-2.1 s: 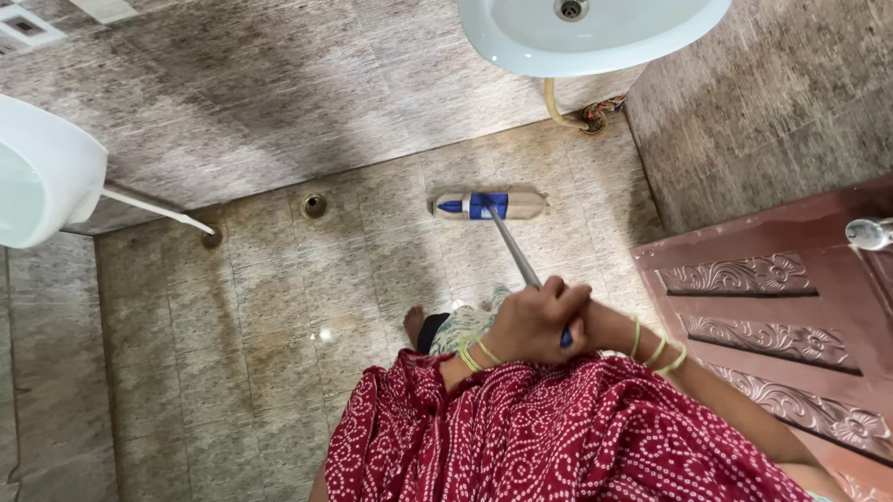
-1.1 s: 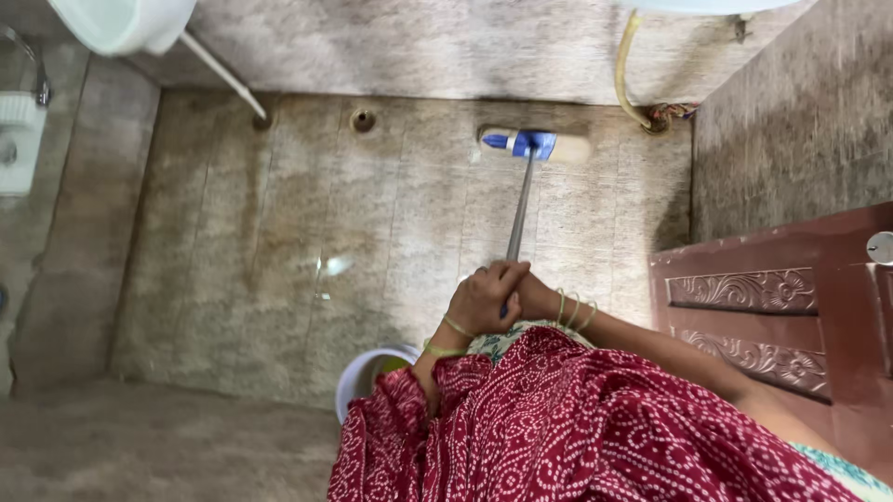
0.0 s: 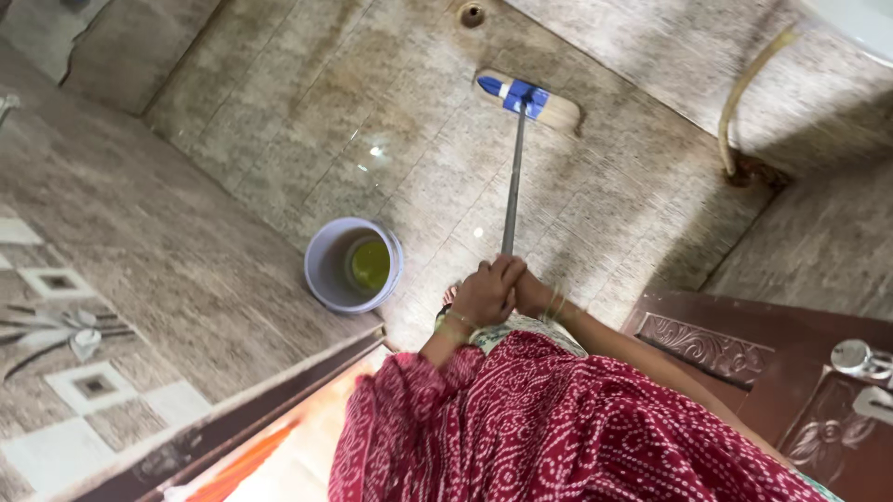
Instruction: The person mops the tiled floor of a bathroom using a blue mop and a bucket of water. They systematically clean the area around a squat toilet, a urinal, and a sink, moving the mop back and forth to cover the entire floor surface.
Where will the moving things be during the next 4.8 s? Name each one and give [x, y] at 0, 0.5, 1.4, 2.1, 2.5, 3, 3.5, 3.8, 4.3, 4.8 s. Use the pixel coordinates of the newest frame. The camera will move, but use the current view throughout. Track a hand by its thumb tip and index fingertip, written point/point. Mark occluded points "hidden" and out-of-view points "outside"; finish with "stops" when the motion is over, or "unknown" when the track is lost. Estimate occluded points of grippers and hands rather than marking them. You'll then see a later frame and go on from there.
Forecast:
blue flat mop with grey handle: [525, 102] [504, 192] [461, 218] [492, 197] [468, 297] [454, 339] [479, 262] [451, 324] [421, 422] [471, 304]
left hand: [512, 290]/[519, 262] [512, 352]/[514, 323] [449, 387]/[456, 362] [461, 381]/[472, 355] [439, 464]/[454, 437] outside/[444, 485] [427, 428]/[441, 405] [414, 483]/[432, 455] outside [448, 478]/[458, 454]
right hand: [504, 303]/[491, 267] [488, 383]/[478, 361] [458, 363]/[455, 347] [458, 362]/[454, 348] [438, 428]/[434, 407] [438, 465]/[437, 443] [439, 397]/[432, 380] [428, 440]/[428, 417] outside [450, 438]/[443, 413]

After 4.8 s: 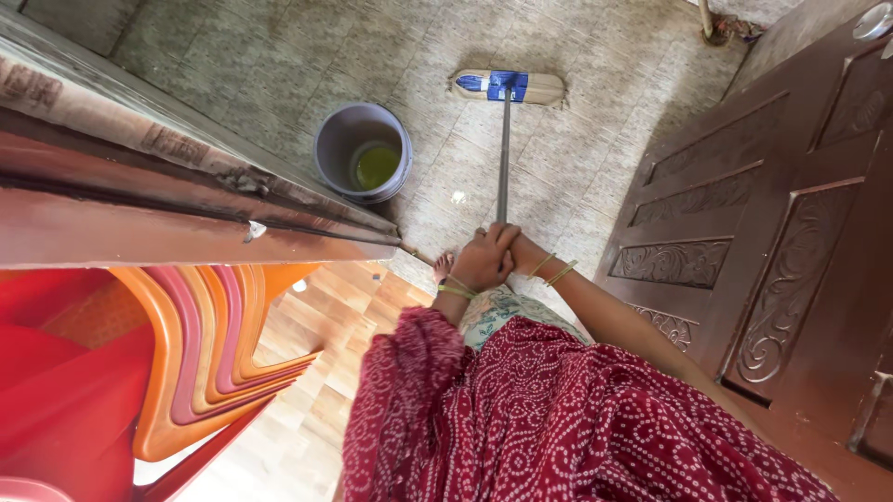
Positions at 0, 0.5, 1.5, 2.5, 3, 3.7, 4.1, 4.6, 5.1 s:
blue flat mop with grey handle: [508, 89] [491, 201] [529, 120] [606, 81] [602, 93] outside outside outside outside
left hand: [510, 254]/[517, 227] [519, 339]/[528, 302] [519, 278]/[533, 248] [572, 248]/[586, 223] [665, 229]/[672, 200] [654, 112]/[660, 86] [707, 70]/[696, 51] [646, 21]/outside outside
right hand: [494, 265]/[484, 242] [500, 370]/[486, 341] [505, 268]/[500, 265] [543, 241]/[541, 219] [603, 240]/[599, 219] [610, 133]/[607, 111] [649, 121]/[638, 103] [615, 61]/[605, 44] [641, 44]/[634, 34]

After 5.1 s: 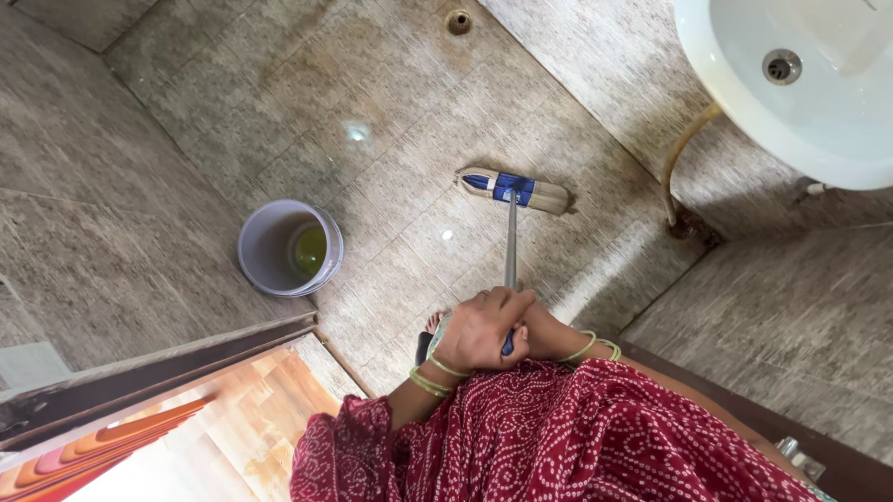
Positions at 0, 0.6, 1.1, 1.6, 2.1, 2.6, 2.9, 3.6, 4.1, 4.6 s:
blue flat mop with grey handle: [513, 192] [543, 109] [537, 149] [533, 74] [534, 46] [511, 50] [490, 21] [471, 25] outside outside
left hand: [516, 330]/[526, 294] [532, 255]/[536, 224] [540, 292]/[544, 262] [525, 214]/[526, 182] [535, 184]/[533, 152] [525, 151]/[524, 114] [509, 143]/[505, 115] [507, 124]/[507, 95] [505, 110]/[499, 84] [504, 123]/[496, 92]
right hand: [491, 334]/[490, 319] [513, 258]/[502, 240] [521, 303]/[512, 286] [505, 224]/[496, 213] [509, 207]/[501, 194] [506, 192]/[495, 180] [498, 171]/[487, 158] [492, 161]/[486, 150] [488, 137]/[482, 133] [487, 157]/[478, 147]

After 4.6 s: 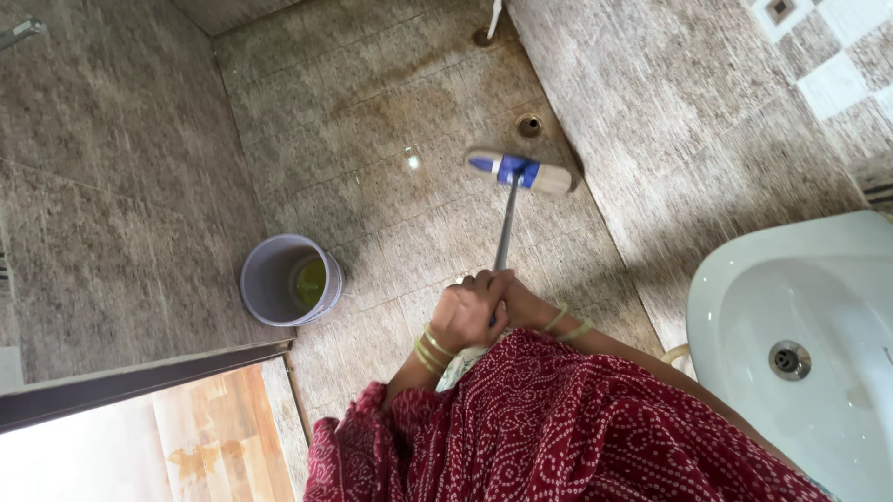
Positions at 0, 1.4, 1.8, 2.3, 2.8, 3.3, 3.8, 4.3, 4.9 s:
blue flat mop with grey handle: [518, 174] [448, 235] [414, 192] [417, 183] [422, 213] [387, 186] [388, 271] [382, 204] [356, 298]
left hand: [498, 304]/[503, 270] [506, 348]/[498, 314] [499, 281]/[485, 259] [492, 330]/[478, 302] [513, 315]/[498, 290] [460, 303]/[456, 280] [444, 360]/[455, 333] [432, 315]/[433, 294] [433, 399]/[441, 364]
right hand: [478, 314]/[474, 301] [490, 370]/[482, 360] [480, 294]/[484, 291] [482, 340]/[472, 332] [491, 337]/[476, 317] [450, 307]/[450, 303] [427, 364]/[414, 336] [428, 317]/[418, 298] [430, 378]/[405, 354]

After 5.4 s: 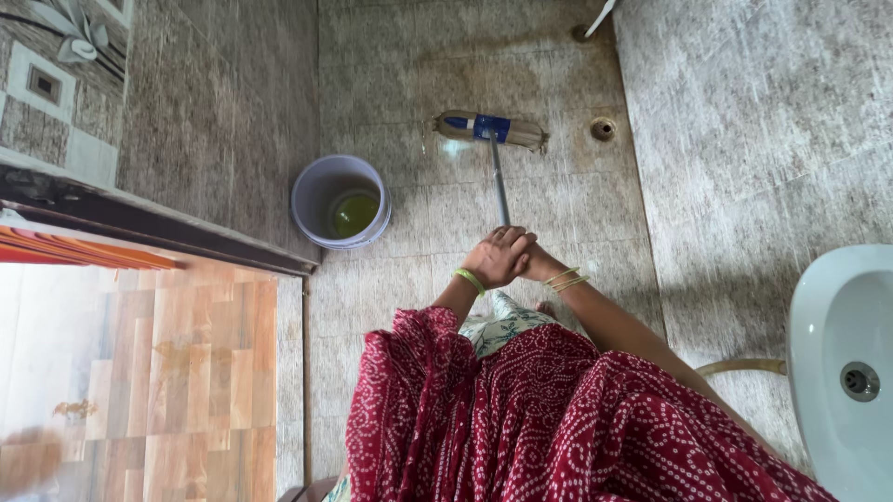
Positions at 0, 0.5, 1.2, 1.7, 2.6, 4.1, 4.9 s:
blue flat mop with grey handle: [491, 131] [499, 177] [501, 123] [504, 170] [494, 116] [526, 18] outside
left hand: [529, 256]/[533, 239] [563, 304]/[561, 259] [537, 244]/[539, 230] [559, 282]/[566, 263] [522, 241]/[527, 224] [580, 109]/[582, 95] [514, 93]/[522, 83]
right hand: [501, 262]/[500, 258] [508, 304]/[511, 299] [500, 251]/[499, 253] [498, 291]/[498, 286] [494, 253]/[495, 253] [540, 148]/[527, 135] [478, 121]/[479, 126]

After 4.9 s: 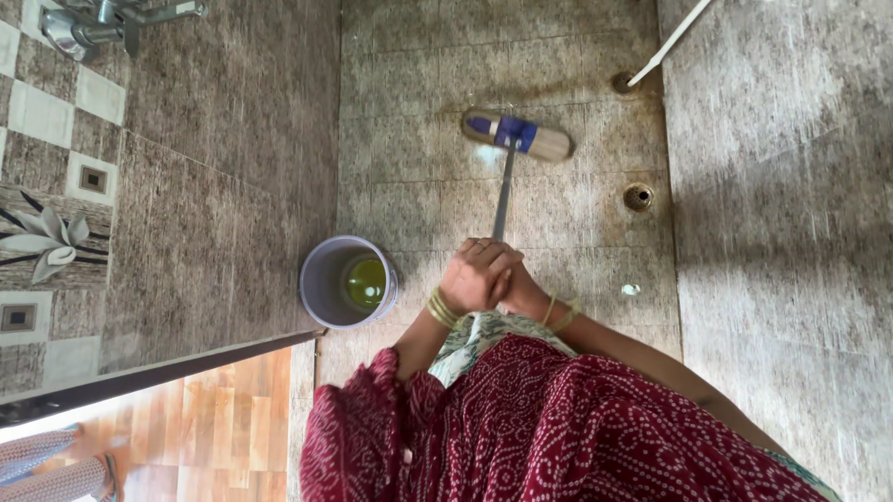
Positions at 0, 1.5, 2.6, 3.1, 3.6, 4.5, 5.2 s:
blue flat mop with grey handle: [515, 137] [438, 87] [454, 4] outside outside outside outside
left hand: [506, 266]/[516, 253] [426, 185]/[442, 172] [429, 76]/[442, 65] [460, 53]/[475, 39] outside outside outside
right hand: [473, 266]/[474, 270] [424, 216]/[426, 204] [432, 124]/[436, 116] [454, 79]/[455, 66] outside [421, 24]/[429, 16] outside

